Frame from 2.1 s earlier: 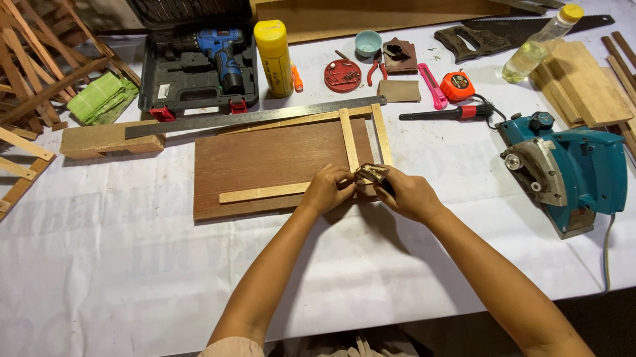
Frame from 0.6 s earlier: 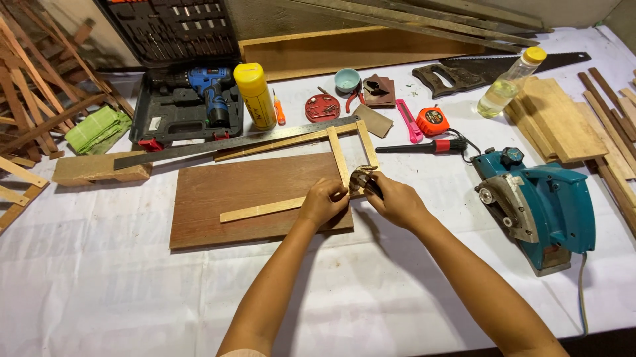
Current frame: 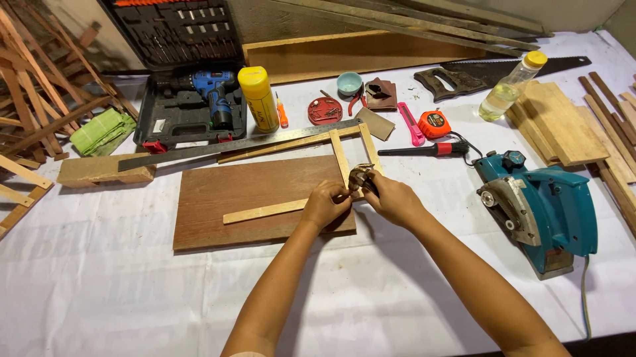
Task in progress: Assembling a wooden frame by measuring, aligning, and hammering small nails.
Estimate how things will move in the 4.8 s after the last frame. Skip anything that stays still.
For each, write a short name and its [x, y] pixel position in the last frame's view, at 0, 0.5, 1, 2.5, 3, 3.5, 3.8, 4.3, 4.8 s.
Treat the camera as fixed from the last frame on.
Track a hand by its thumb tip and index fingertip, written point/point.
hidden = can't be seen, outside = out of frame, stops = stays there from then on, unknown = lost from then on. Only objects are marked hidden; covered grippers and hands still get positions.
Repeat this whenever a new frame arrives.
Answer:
claw hammer with black handle: [366, 181] [366, 163] [363, 176] [363, 172] [360, 181] [362, 184] [361, 184] [366, 186] [360, 185]
right hand: [365, 192]/[370, 177] [362, 174]/[367, 156] [365, 186]/[367, 173] [363, 183]/[367, 170] [361, 190]/[364, 174] [362, 194]/[365, 179] [362, 193]/[365, 178] [364, 196]/[370, 189] [360, 194]/[365, 183]

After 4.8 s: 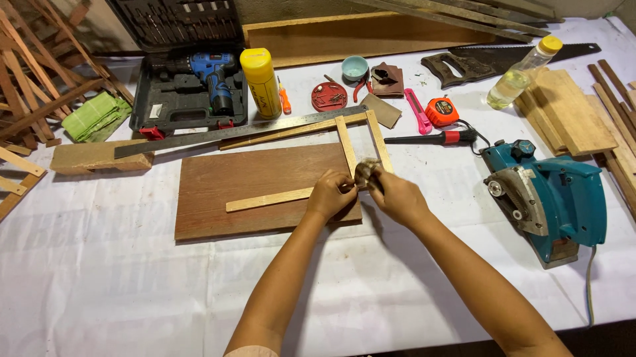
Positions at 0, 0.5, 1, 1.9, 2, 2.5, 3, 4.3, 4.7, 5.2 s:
claw hammer with black handle: [370, 177] [376, 165] [372, 178] [390, 169] [405, 162] [398, 152] [261, 174] [115, 207] [106, 209] [106, 209]
left hand: [354, 187]/[350, 185] [355, 189]/[348, 189] [355, 187]/[347, 186] [380, 175]/[378, 144] [402, 169]/[410, 136] [392, 155]/[396, 141] [241, 187]/[239, 175] [85, 222]/[70, 211] [112, 202]/[110, 193] [272, 174]/[274, 167]
right hand: [370, 186]/[375, 175] [374, 176]/[380, 160] [371, 189]/[376, 170] [388, 178]/[396, 156] [407, 169]/[416, 151] [398, 157]/[408, 144] [254, 187]/[258, 171] [82, 220]/[72, 205] [126, 199]/[119, 183] [291, 171]/[288, 155]

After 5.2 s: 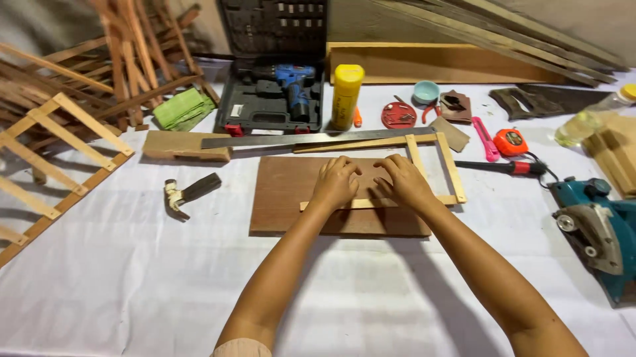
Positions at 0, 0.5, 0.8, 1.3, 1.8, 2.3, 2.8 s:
light wooden frame with two crosspieces: [416, 161] [411, 166] [413, 168] [424, 180] [421, 187] [432, 187] [446, 194]
left hand: [355, 181]/[357, 174] [434, 182]/[414, 156] [429, 188]/[419, 158] [443, 200]/[431, 167] [376, 151]/[378, 144] [385, 150]/[384, 143] [393, 161]/[393, 152]
right hand: [376, 180]/[377, 165] [445, 182]/[456, 163] [450, 188]/[457, 168] [462, 203]/[467, 178] [442, 155]/[429, 141] [445, 149]/[440, 140] [452, 155]/[449, 150]

